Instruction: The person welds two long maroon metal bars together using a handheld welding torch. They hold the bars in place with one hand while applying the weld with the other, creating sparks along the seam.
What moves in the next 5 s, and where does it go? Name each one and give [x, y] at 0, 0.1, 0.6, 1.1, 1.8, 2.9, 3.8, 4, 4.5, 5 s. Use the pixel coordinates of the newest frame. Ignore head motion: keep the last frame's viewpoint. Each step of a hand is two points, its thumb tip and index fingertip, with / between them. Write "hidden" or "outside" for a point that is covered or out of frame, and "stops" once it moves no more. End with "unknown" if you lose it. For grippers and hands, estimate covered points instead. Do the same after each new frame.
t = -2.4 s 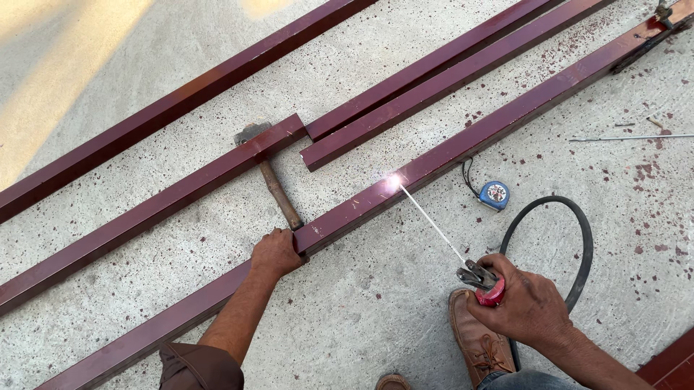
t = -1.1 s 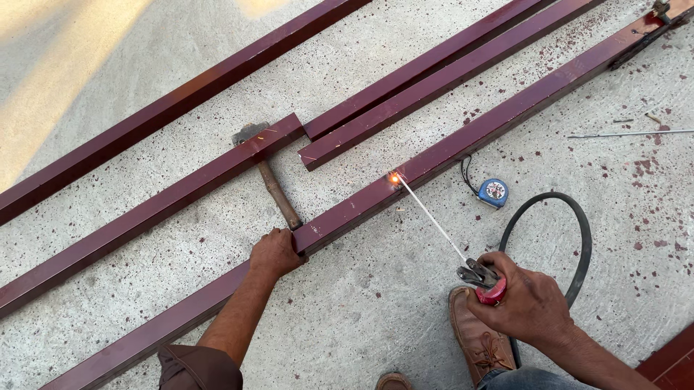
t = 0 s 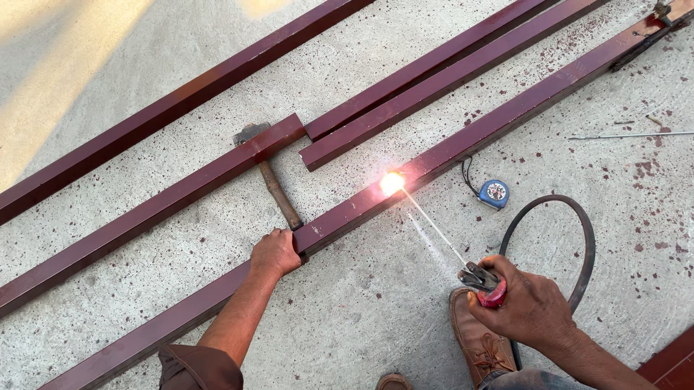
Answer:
red welding electrode holder with rod: [484, 281] [484, 281] [486, 282] [487, 282] [487, 282] [487, 281] [492, 279] [486, 279] [483, 282] [497, 278]

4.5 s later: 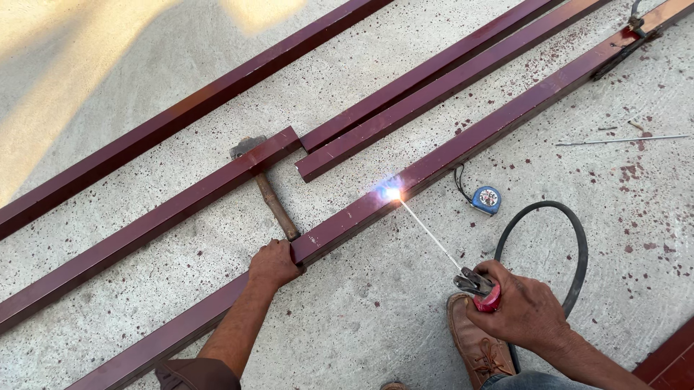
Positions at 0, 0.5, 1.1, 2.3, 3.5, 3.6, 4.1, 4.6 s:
red welding electrode holder with rod: [478, 287] [491, 283] [500, 294] [452, 282] [458, 316] stops
left hand: [305, 273]/[284, 253] [304, 273]/[288, 257] [298, 263]/[290, 246] [278, 289]/[260, 275] [282, 283]/[266, 271] stops
right hand: [468, 307]/[480, 272] [472, 298]/[486, 263] [473, 314]/[495, 283] [465, 321]/[477, 302] [443, 321]/[452, 306] stops

